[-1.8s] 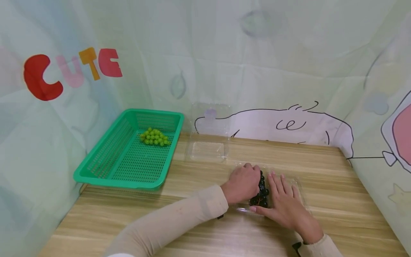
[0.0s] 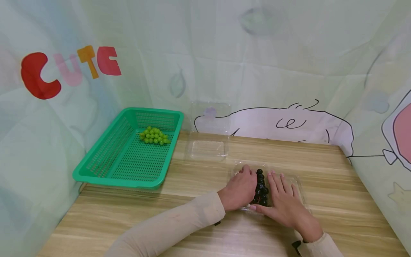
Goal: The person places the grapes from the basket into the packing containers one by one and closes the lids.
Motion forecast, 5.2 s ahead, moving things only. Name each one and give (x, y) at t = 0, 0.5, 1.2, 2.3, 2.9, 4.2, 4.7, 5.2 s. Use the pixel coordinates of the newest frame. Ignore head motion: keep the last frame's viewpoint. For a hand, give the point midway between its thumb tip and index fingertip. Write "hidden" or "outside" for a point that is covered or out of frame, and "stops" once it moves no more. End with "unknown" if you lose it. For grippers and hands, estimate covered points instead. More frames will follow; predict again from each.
bunch of red grapes: hidden hidden hidden hidden hidden (244, 197) (248, 193) (248, 190)
left hand: (244, 179) (241, 179) (241, 180) (242, 178) (241, 183) (239, 186) (237, 193) (242, 188)

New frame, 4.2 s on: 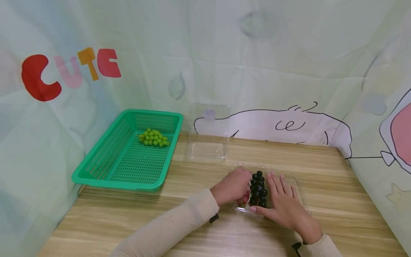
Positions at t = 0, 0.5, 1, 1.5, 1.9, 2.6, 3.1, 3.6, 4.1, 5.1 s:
bunch of red grapes: (244, 198) (247, 195) (248, 191) (245, 191) stops
left hand: (238, 187) (237, 194) (242, 190) (240, 185) (235, 185) (226, 190) (226, 198) (227, 207) stops

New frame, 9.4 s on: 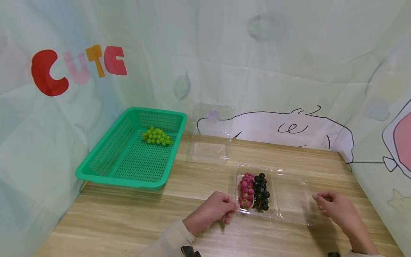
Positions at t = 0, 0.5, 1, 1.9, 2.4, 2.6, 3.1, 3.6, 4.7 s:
right hand: (305, 193) (311, 197) (312, 196) (309, 189) (307, 187) (306, 185) (302, 180) (299, 177) (289, 168)

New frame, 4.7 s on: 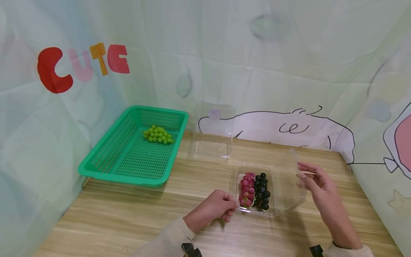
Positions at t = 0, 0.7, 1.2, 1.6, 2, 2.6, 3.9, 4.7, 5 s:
clear plastic clamshell container: (268, 188) (265, 188) (260, 188) (258, 187) (256, 187) stops
right hand: (290, 168) (282, 164) (272, 163) (267, 161) (261, 161) (254, 162) (239, 171) stops

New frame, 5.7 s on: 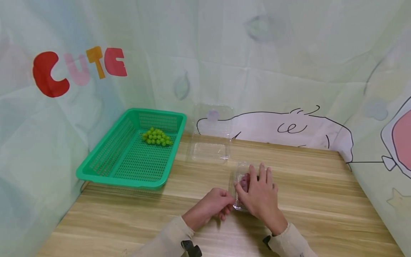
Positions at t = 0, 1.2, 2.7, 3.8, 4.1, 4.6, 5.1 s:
left hand: (226, 203) (226, 180) (228, 168) stops

